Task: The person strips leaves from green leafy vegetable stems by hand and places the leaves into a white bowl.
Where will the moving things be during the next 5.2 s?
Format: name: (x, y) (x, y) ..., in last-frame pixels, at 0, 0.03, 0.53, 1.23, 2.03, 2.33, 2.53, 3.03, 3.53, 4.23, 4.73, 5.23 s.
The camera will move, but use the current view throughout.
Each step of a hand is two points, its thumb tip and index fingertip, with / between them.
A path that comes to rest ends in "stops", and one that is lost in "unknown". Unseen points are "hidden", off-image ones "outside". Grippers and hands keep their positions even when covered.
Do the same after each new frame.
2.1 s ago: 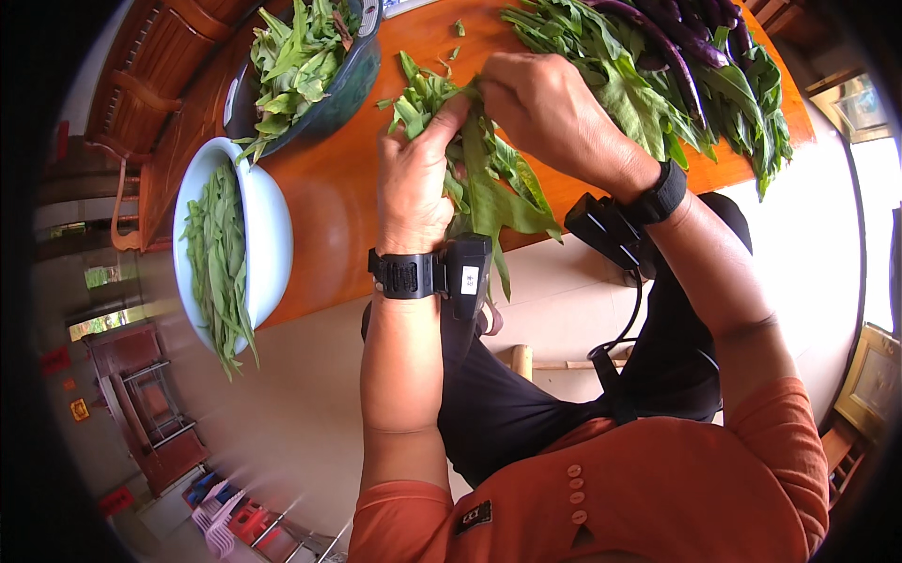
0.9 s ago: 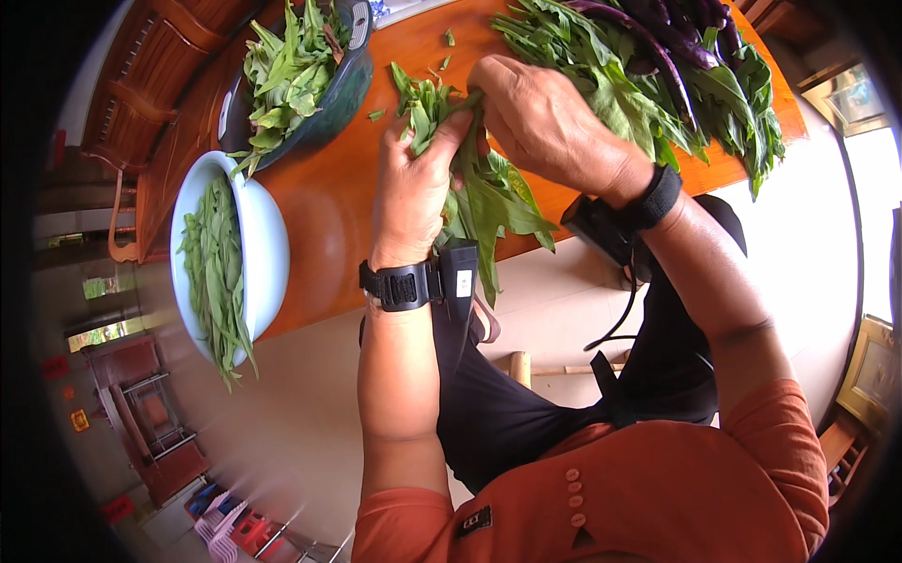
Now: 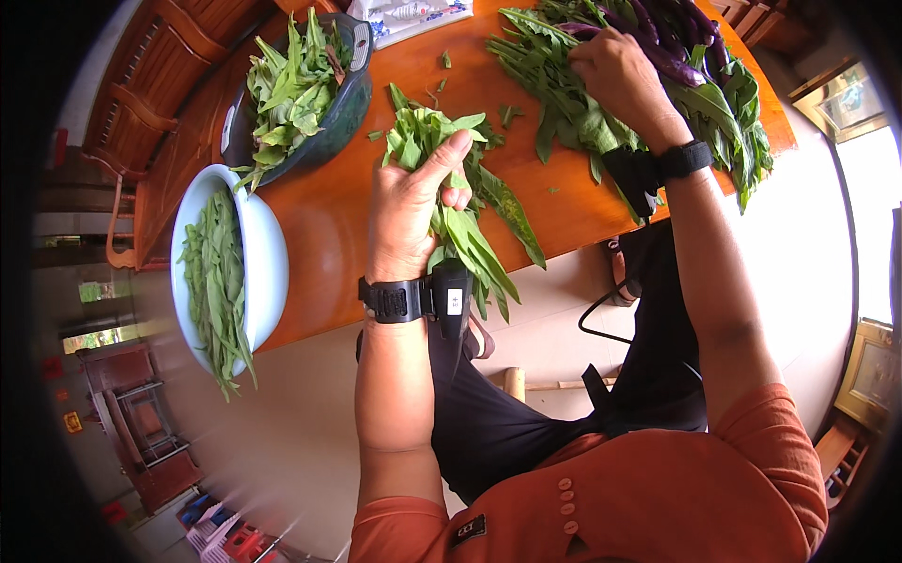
broad lobed green leaf: (600, 116) (600, 116) (598, 113) (541, 115) (480, 184) (484, 187) (487, 192) (491, 199) (484, 226) (457, 223) hidden hidden
left hand: (462, 137)/(457, 149) (463, 138)/(460, 148) (453, 135)/(458, 131) (412, 120)/(434, 130) (463, 147)/(457, 130) (468, 149)/(464, 130) (469, 157)/(465, 139) (473, 144)/(471, 136) (449, 142)/(459, 155) (402, 127)/(414, 124) (426, 120)/(431, 111) (436, 130)/(435, 114)
right hand: (581, 60)/(581, 52) (580, 62)/(582, 56) (582, 68)/(582, 58) (535, 57)/(504, 71) (502, 95)/(475, 79) (513, 99)/(486, 85) (516, 106)/(493, 93) (496, 132)/(497, 117) (481, 153)/(481, 141) (479, 125)/(480, 118) (474, 174)/(474, 171) (480, 127)/(479, 125)

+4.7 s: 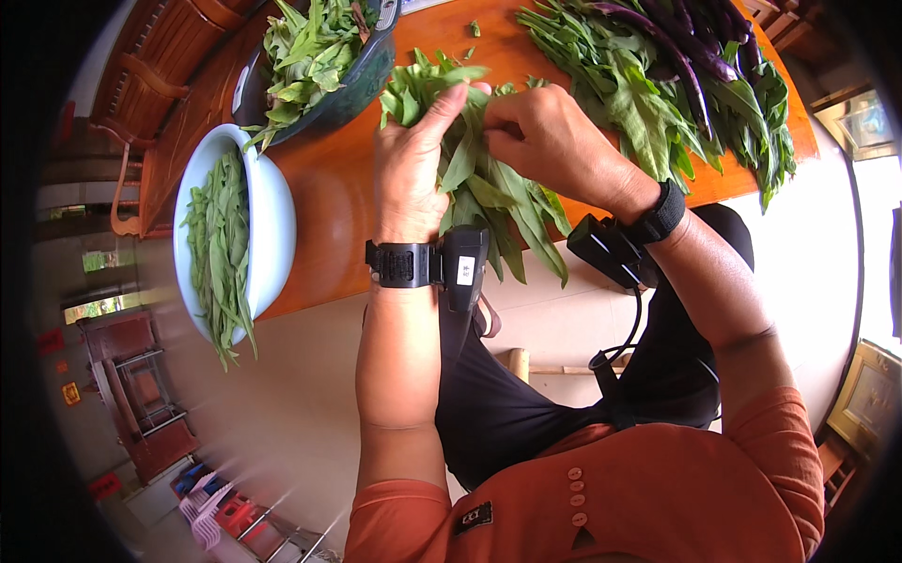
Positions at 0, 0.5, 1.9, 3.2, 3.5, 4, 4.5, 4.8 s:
bunch of green leaves: (462, 166) (470, 162) (483, 172) (477, 173) (491, 180) (484, 176) (479, 169) (473, 175)
long curled green leaf: hidden hidden (646, 110) (508, 182) (524, 204) (514, 202) (502, 202) (500, 202)
left hand: (455, 83)/(459, 76) (463, 95)/(462, 79) (490, 106)/(493, 111) (488, 101)/(482, 93) (519, 118)/(514, 106) (498, 111)/(495, 111) (478, 94)/(476, 100) (485, 99)/(485, 96)
right hand: (501, 143)/(500, 141) (512, 94)/(510, 92) (627, 53)/(641, 51) (540, 60)/(526, 50) (547, 70)/(518, 58) (524, 109)/(538, 102) (520, 127)/(522, 125) (537, 72)/(520, 64)

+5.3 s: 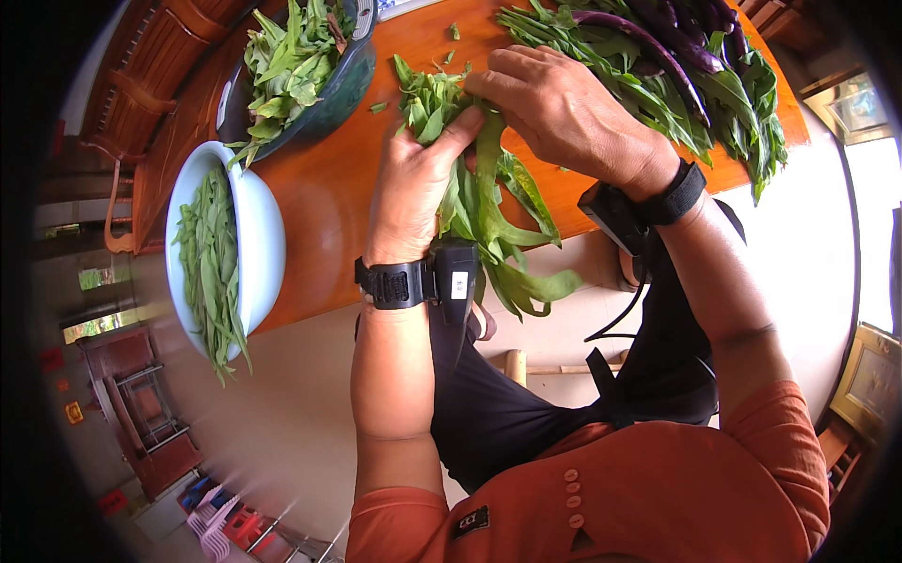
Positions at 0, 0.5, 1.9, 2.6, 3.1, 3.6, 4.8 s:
bunch of green leaves: (465, 180) (462, 178) (451, 173) (448, 188) (450, 187) (452, 186) (439, 180)
green leaf with long stalk: hidden hidden hidden hidden (619, 30) (626, 28) (457, 151)
left hand: (473, 113)/(472, 104) (471, 107)/(477, 100) (415, 86)/(438, 101) (456, 104)/(460, 116) (455, 107)/(463, 113) (453, 106)/(470, 107) (435, 97)/(440, 92)
right hand: (504, 105)/(489, 85) (489, 85)/(491, 107) (493, 147)/(510, 146) (587, 62)/(594, 59) outside outside (500, 85)/(496, 81)

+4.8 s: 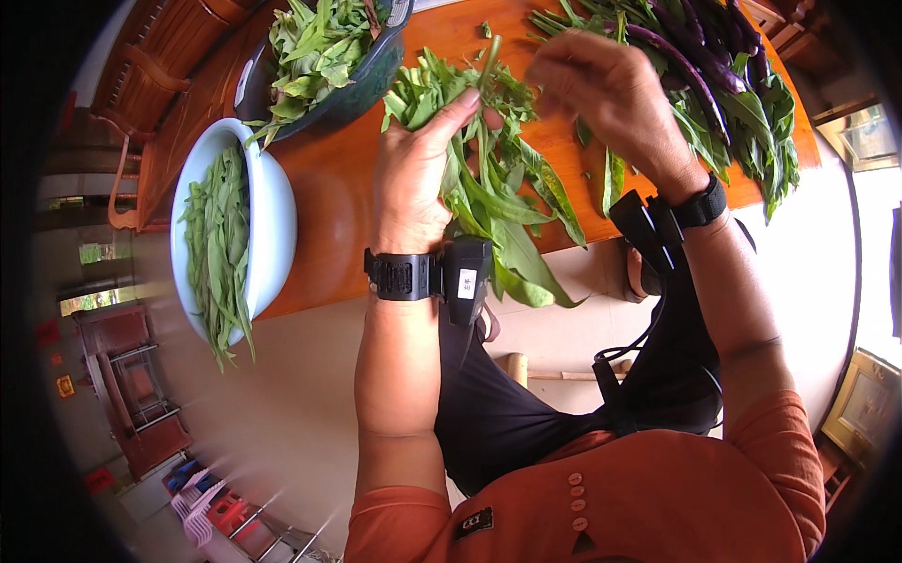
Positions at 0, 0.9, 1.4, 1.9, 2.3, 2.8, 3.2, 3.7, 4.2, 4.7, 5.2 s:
bunch of green leaves: (465, 176) (489, 191) (482, 184) (480, 175) (474, 167) (472, 167) (463, 174) (458, 168) (432, 224) (475, 236) (530, 175)
narrow glossy green leaf: (613, 176) (613, 176) (613, 176) (564, 199) (522, 199) hidden hidden hidden hidden hidden hidden
large serrated green leaf: hidden hidden hidden hidden hidden hidden hidden hidden hidden (624, 92) (634, 23)
left hand: (468, 92)/(473, 88) (528, 130)/(519, 121) (483, 99)/(498, 99) (482, 96)/(490, 100) (455, 92)/(446, 82) (448, 87)/(445, 71) (438, 92)/(435, 90) (443, 90)/(442, 81) (414, 178)/(445, 158) (435, 136)/(458, 136) (528, 104)/(536, 100)
right hand: (535, 86)/(530, 82) (576, 44)/(569, 30) (607, 72)/(621, 73) (559, 103)/(544, 108) (549, 133)/(545, 141) (536, 171)/(545, 169) (514, 150)/(523, 140) (529, 127)/(534, 128) (514, 118)/(521, 123) (617, 81)/(619, 81) (647, 15)/(646, 29)

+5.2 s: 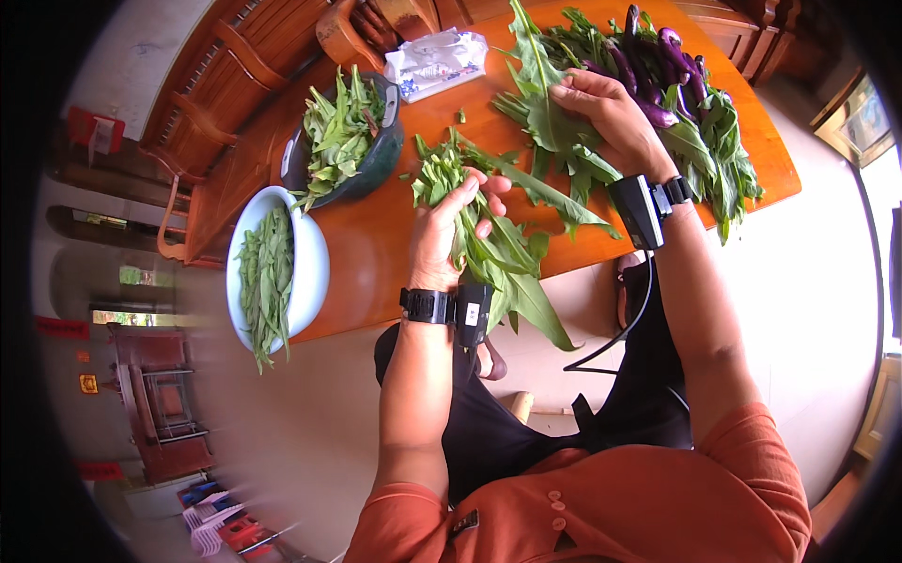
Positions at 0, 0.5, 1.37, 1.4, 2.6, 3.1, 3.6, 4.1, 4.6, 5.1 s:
bunch of green leaves: (476, 232) (459, 214) (451, 248) (450, 250) (430, 257) (439, 244) (454, 248) stops
large serrated green leaf: (547, 99) (496, 198) (475, 265) (474, 268) (444, 277) hidden hidden hidden hidden hidden
slender toothed green leaf: hidden hidden hidden hidden (525, 188) (507, 182) (461, 219) (468, 239) (461, 276) (454, 286)
left hand: (470, 182)/(479, 177) (448, 158)/(449, 155) (465, 208)/(468, 198) (461, 205)/(465, 193) (423, 209)/(437, 216) (452, 200)/(452, 198) (461, 207)/(462, 197) (461, 205)/(464, 198) (457, 204)/(464, 198) (446, 197)/(453, 188)
right hand: (556, 88)/(557, 100) (510, 188)/(514, 194) (474, 180)/(480, 174) (472, 183)/(476, 174) (491, 152)/(475, 127) (490, 159)/(511, 172) (486, 146)/(482, 134) (504, 167)/(477, 166) (476, 187)/(464, 176) (462, 187)/(470, 186)

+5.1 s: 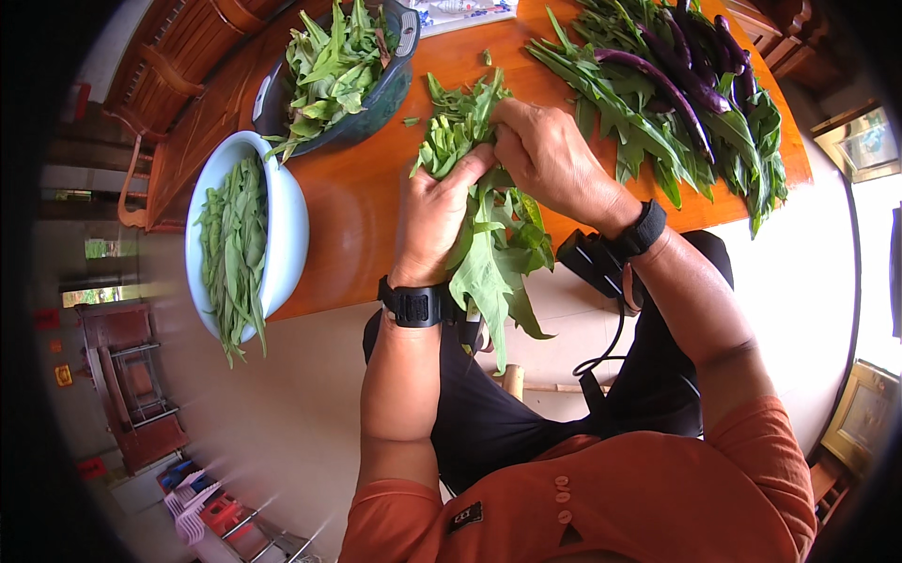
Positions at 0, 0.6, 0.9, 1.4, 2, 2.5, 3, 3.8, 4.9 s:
bunch of green leaves: (479, 214) (444, 216) (428, 227) (436, 227) (483, 214) (458, 204) (455, 203) (479, 218) (472, 206)
slender toothed green leaf: (486, 260) (443, 264) (420, 268) (442, 261) hidden hidden hidden hidden hidden
wide pointed green leaf: hidden hidden hidden hidden (606, 83) (502, 153) (507, 202) (500, 221) hidden
blemished yellow-green leaf: (530, 214) (530, 214) (531, 225) (549, 207) (574, 183) (574, 183) (574, 183) (574, 183) hidden
left hand: (484, 147)/(490, 137) (431, 140)/(446, 156) (400, 139)/(411, 165) (407, 138)/(430, 159) (485, 148)/(487, 153) (448, 132)/(450, 127) (466, 152)/(454, 138) (498, 152)/(492, 144) (454, 134)/(451, 138)
right hand: (501, 137)/(509, 136) (531, 98)/(508, 67) (484, 195)/(451, 184) (528, 132)/(526, 125) (624, 55)/(627, 59) (524, 161)/(530, 164) (531, 136)/(520, 137) (537, 127)/(507, 113) (538, 233)/(528, 230)

